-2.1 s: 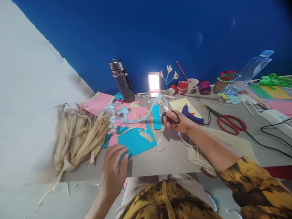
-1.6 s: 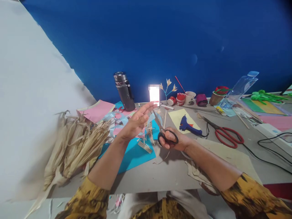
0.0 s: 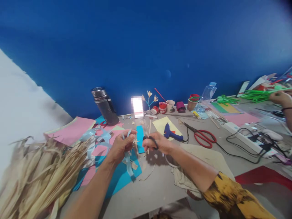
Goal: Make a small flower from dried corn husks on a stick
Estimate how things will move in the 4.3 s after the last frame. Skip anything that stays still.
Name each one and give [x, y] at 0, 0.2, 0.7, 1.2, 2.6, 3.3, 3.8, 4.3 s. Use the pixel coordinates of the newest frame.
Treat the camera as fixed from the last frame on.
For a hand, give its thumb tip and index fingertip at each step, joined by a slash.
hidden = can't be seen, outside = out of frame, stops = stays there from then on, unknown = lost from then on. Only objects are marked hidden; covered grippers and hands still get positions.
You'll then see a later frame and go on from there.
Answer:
small black-handled scissors: [147, 141] [145, 148] [142, 143] [191, 126] [192, 129] stops
short light blue ribbon piece: [128, 155] [134, 162] [135, 161] [131, 151] [153, 139] [149, 151] [176, 125] [163, 142]
long looped light blue ribbon: [98, 143] [98, 143] [98, 143] [98, 143] [108, 147] [103, 144] stops
left hand: [136, 135]/[136, 135] [145, 143]/[144, 148] [141, 139]/[140, 140] [134, 134]/[136, 134] [111, 122]/[112, 122] [140, 144]/[140, 148] [138, 142]/[138, 142] [133, 139]/[135, 139]
right hand: [143, 143]/[145, 148] [139, 157]/[141, 159] [144, 150]/[140, 149] [192, 126]/[194, 127] [150, 130]/[151, 131] [143, 150]/[147, 151] [174, 111]/[177, 113] [157, 128]/[159, 129]

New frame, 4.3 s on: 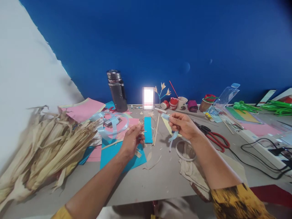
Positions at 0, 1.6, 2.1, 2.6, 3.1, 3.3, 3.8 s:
short light blue ribbon piece: [174, 134] [174, 128] [172, 135] [172, 138] [147, 140] [146, 143] [133, 195]
right hand: [170, 119]/[171, 120] [170, 118]/[171, 123] [167, 119]/[164, 124] [162, 120]/[153, 121] [146, 142]/[143, 138] [144, 144]/[141, 139] [147, 144]/[130, 149]

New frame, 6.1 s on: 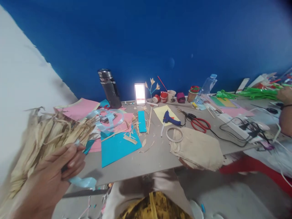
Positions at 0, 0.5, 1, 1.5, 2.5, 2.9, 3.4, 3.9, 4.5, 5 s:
short light blue ribbon piece: [82, 180] [102, 143] [132, 113] [134, 95] [153, 97] [155, 102] [151, 110] [156, 115] [150, 104] [143, 102]
left hand: [81, 146]/[84, 147] [109, 124]/[111, 128] [137, 109]/[136, 110] [134, 106]/[136, 107] [137, 113]/[136, 118] [141, 116]/[142, 118] [147, 126]/[148, 130] [137, 117]/[141, 116] [125, 114]/[128, 114] [122, 113]/[126, 113]

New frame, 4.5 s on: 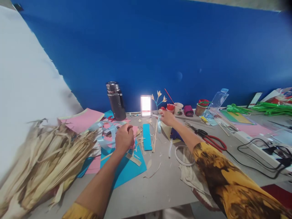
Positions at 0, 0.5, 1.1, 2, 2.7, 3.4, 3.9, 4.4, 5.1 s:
left hand: [131, 128]/[133, 128] [127, 127]/[131, 127] [123, 125]/[126, 128] [137, 131]/[135, 136] [130, 129]/[130, 127] [130, 125]/[131, 126] [142, 129]/[143, 131] [133, 135]/[132, 138] [142, 140]/[142, 142]
right hand: [161, 117]/[160, 114] [146, 130]/[145, 131] [160, 127]/[161, 129] [160, 130]/[161, 131] [152, 138]/[152, 137] [154, 130]/[155, 132] [149, 124]/[151, 126] [151, 128]/[151, 127] [154, 127]/[154, 128]

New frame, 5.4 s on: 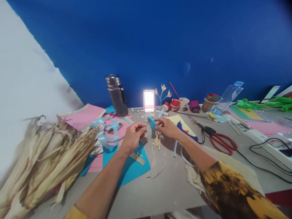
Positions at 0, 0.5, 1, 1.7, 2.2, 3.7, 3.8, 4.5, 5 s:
thin corn husk strip: [151, 121] [151, 126] [152, 125] [152, 131] [153, 131] [155, 123] [156, 124] [152, 130] [152, 134]
left hand: [147, 128]/[145, 128] [151, 129]/[150, 129] [155, 132]/[155, 136] [157, 137]/[152, 138] [156, 135]/[152, 138] [150, 122]/[157, 130] [154, 124]/[158, 131] [150, 128]/[150, 126] [148, 125]/[147, 126]
right hand: [156, 128]/[153, 122] [154, 121]/[151, 121] [154, 123]/[152, 126] [149, 127]/[155, 130] [150, 124]/[156, 129] [158, 116]/[157, 122] [155, 119]/[155, 124] [152, 128]/[155, 131] [154, 132]/[155, 133]

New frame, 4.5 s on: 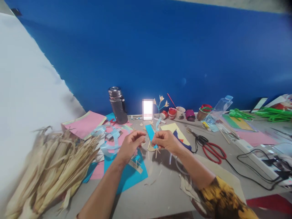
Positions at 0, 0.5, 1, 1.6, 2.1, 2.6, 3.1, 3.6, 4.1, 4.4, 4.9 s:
right hand: [150, 141]/[153, 143] [152, 144]/[153, 144] [151, 140]/[149, 140] [152, 141]/[151, 143] [151, 144]/[152, 142] [150, 143]/[152, 144] [149, 140]/[149, 142] [148, 140]/[150, 142] [149, 142]/[147, 138] [148, 142]/[147, 140] [152, 140]/[150, 140]

